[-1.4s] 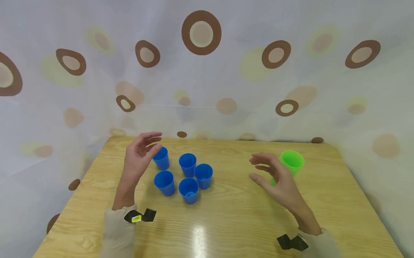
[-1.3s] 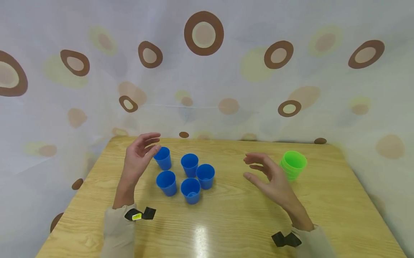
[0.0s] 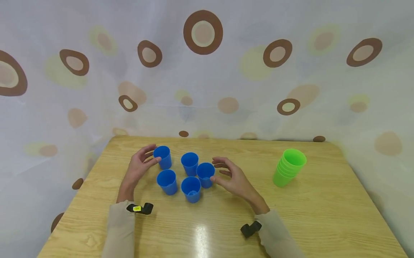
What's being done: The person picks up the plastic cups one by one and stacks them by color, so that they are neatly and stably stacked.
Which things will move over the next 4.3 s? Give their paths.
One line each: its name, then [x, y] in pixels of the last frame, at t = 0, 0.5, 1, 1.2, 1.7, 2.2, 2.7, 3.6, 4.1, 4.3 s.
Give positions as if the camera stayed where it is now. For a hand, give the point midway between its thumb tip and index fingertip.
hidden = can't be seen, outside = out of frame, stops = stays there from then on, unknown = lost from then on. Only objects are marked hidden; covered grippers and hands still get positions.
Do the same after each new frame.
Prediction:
blue plastic cup: [206, 174] [206, 174] [207, 174] [208, 173] [211, 168] [209, 162] [198, 151] [170, 139] [164, 142] [161, 143]
right hand: [216, 167] [213, 169] [214, 169] [216, 168] [219, 164] [217, 157] [207, 147] [180, 135] [173, 137] [170, 139]

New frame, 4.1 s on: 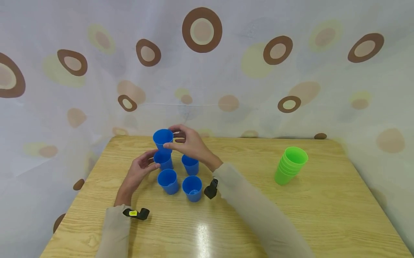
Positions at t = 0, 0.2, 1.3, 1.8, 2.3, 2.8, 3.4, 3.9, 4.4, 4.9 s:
blue plastic cup: [164, 141] [161, 143] [162, 156] stops
right hand: [173, 137] [170, 139] [171, 146] [182, 153] [191, 166] [198, 177] [198, 183] [198, 184] [198, 183] [196, 177]

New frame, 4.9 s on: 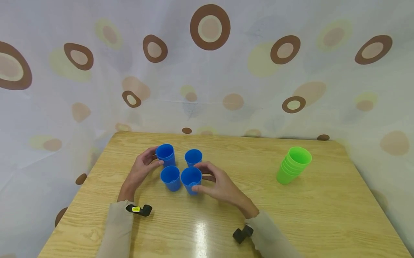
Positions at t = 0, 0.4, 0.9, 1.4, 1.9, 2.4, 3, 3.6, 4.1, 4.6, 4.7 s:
blue plastic cup: [191, 180] [189, 171] [180, 157] [175, 145] [167, 139] [164, 143] [165, 150] stops
right hand: [199, 175] [196, 166] [189, 153] [184, 141] [175, 135] [172, 139] [174, 145] [178, 146] [183, 157] [184, 174] [184, 176]

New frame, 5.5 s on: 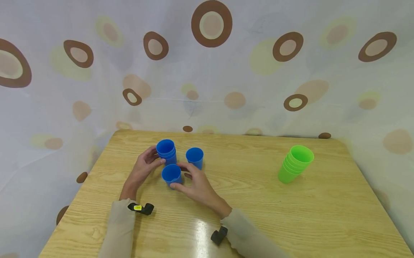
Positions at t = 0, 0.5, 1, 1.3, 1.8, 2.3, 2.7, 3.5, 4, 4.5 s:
blue plastic cup: [172, 176] [172, 176] [172, 170] [172, 158] [171, 144] [165, 136] [164, 140] [164, 145] stops
right hand: [180, 173] [179, 171] [179, 165] [181, 155] [180, 139] [174, 131] [172, 134] [172, 141] [174, 143] [179, 143]

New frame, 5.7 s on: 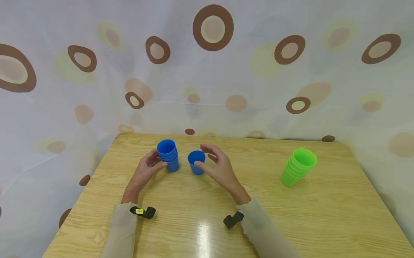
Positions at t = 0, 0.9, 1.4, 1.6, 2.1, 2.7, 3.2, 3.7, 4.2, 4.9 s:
blue plastic cup: [197, 162] [196, 163] [195, 162] [195, 162] [195, 163] [196, 162] [196, 159] [192, 147] [183, 139] [171, 136]
right hand: [202, 153] [205, 158] [205, 159] [204, 158] [203, 158] [204, 157] [203, 154] [199, 143] [191, 134] [178, 131]

